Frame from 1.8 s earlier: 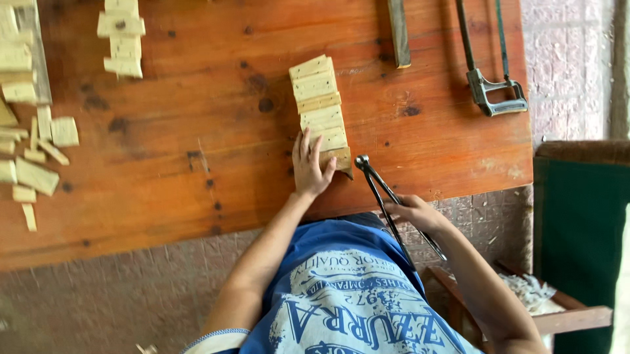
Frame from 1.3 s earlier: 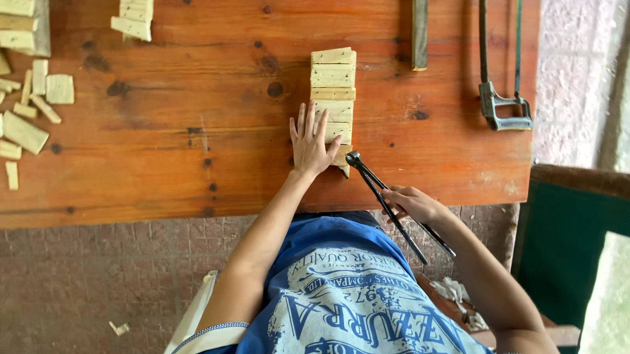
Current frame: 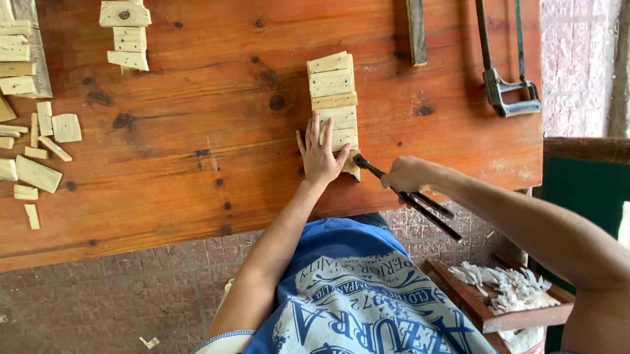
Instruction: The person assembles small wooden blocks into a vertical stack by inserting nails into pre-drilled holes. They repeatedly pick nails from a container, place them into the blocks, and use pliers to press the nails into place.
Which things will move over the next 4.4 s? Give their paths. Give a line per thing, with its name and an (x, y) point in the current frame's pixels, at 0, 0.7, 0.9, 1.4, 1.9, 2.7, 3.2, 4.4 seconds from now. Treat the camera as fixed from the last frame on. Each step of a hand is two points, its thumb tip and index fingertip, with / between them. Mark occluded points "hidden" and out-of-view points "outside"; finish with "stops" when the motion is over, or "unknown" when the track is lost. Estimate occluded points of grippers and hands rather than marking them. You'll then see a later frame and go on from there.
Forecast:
black long-handled pincers: (402, 192) (409, 175) (414, 178) (402, 171) (416, 176) (411, 172) (415, 174) (420, 159)
left hand: (349, 143)/(332, 117) (350, 143)/(333, 116) (350, 143)/(334, 115) (351, 143)/(335, 115) (350, 144)/(335, 116) (351, 143)/(338, 115) (351, 144)/(338, 116) (360, 138)/(351, 110)
right hand: (384, 188)/(393, 195) (385, 175)/(398, 182) (391, 177)/(413, 180) (371, 172)/(384, 176) (392, 172)/(412, 177) (387, 173)/(392, 180) (388, 169)/(394, 177) (390, 159)/(403, 163)

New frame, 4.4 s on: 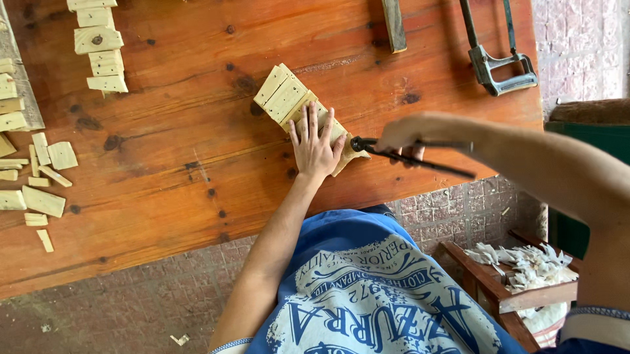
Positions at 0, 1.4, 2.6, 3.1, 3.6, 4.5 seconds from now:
black long-handled pincers: (407, 153) (421, 149) (408, 173) (408, 172) (401, 177) (379, 156)
right hand: (376, 156)/(390, 159) (394, 148)/(407, 159) (380, 165)/(393, 179) (385, 168)/(396, 180) (387, 174)/(392, 191) (366, 152)/(374, 167)

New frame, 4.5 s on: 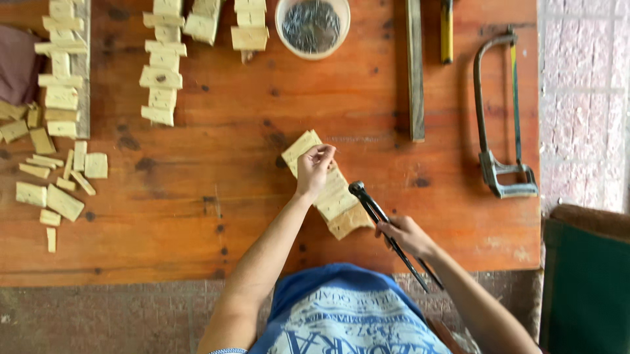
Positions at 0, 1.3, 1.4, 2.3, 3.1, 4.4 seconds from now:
black long-handled pincers: (390, 231) (384, 203) (385, 208) (408, 248) (395, 279) (386, 256)
small metal nail: (331, 149) (310, 61) hidden hidden hidden hidden
left hand: (335, 148)/(335, 150) (313, 62)/(309, 59) (314, 67)/(308, 59) (345, 234)/(334, 205) (341, 237)/(331, 203) (338, 238)/(333, 205)
right hand: (378, 224)/(383, 240) (374, 201)/(374, 212) (375, 206)/(376, 216) (394, 233)/(383, 242) (376, 256)/(379, 271) (356, 244)/(371, 247)

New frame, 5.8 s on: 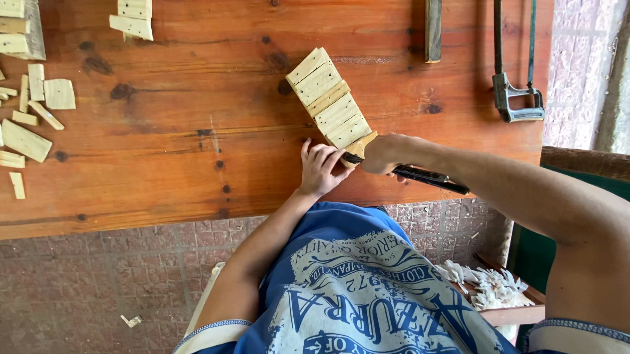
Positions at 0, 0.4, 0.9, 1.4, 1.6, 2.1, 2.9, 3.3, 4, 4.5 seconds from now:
black long-handled pincers: (402, 172) (405, 179) (407, 180) (412, 170) (402, 181) (411, 181) (461, 199) (461, 172) (394, 124) (386, 109)
small metal nail: hidden hidden hidden hidden hidden hidden (402, 148) (389, 108) outside hidden
left hand: (353, 169)/(346, 149) (352, 165)/(345, 150) (352, 164)/(347, 150) (351, 163)/(346, 148) (351, 163)/(347, 148) (350, 165)/(346, 149) (402, 149)/(403, 145) (386, 105)/(386, 109) outside outside
right hand: (370, 160)/(385, 169) (372, 165)/(386, 173) (373, 174)/(391, 182) (381, 171)/(399, 177) (370, 178)/(387, 186) (385, 182)/(402, 190) (439, 187)/(471, 203) (436, 162)/(470, 182) (375, 107)/(376, 130) (367, 96)/(370, 116)

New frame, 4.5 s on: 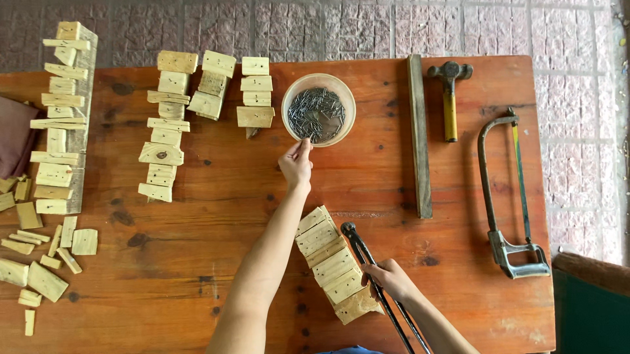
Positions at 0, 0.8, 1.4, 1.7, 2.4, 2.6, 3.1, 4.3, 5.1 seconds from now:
black long-handled pincers: (380, 282) (412, 309) outside (407, 342) (408, 338) (407, 337) (402, 327) (420, 303) (409, 310)
left hand: (308, 140)/(309, 139) (338, 250)/(333, 242) (353, 304)/(328, 275) (353, 286)/(328, 246) (340, 264)/(334, 241) stops
right hand: (361, 266)/(364, 288) (397, 298)/(399, 318) (389, 335)/outside (389, 317)/(406, 344) (374, 317)/(396, 343) (376, 317)/(395, 343) (367, 309)/(388, 325) (379, 296)/(403, 308) (370, 305)/(391, 316)

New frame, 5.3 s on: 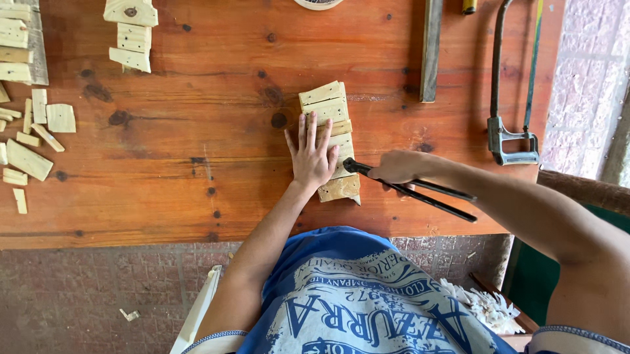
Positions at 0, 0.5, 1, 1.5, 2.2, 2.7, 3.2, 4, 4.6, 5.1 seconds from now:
black long-handled pincers: (406, 184) (438, 212) (427, 213) (386, 205) (387, 201) (377, 212) (373, 223) (362, 211) (384, 202) (368, 212)
small metal nail: hidden hidden (352, 160) (324, 36) (312, 6) hidden hidden hidden hidden hidden
left hand: (337, 147)/(332, 120) (354, 168)/(361, 160) (355, 158)/(356, 160) (321, 34)/(323, 38) (314, 6)/(311, 4) (304, 126)/(305, 122) (324, 183)/(318, 169) (321, 182)/(317, 165) stops
right hand: (370, 178)/(388, 193) (410, 195)/(430, 220) (402, 197)/(429, 218) (370, 188)/(381, 212) (373, 181)/(393, 199) (360, 202)/(364, 215) (354, 200)/(363, 223) (340, 204)/(348, 207) (359, 195)/(372, 210) (336, 194)/(355, 209)

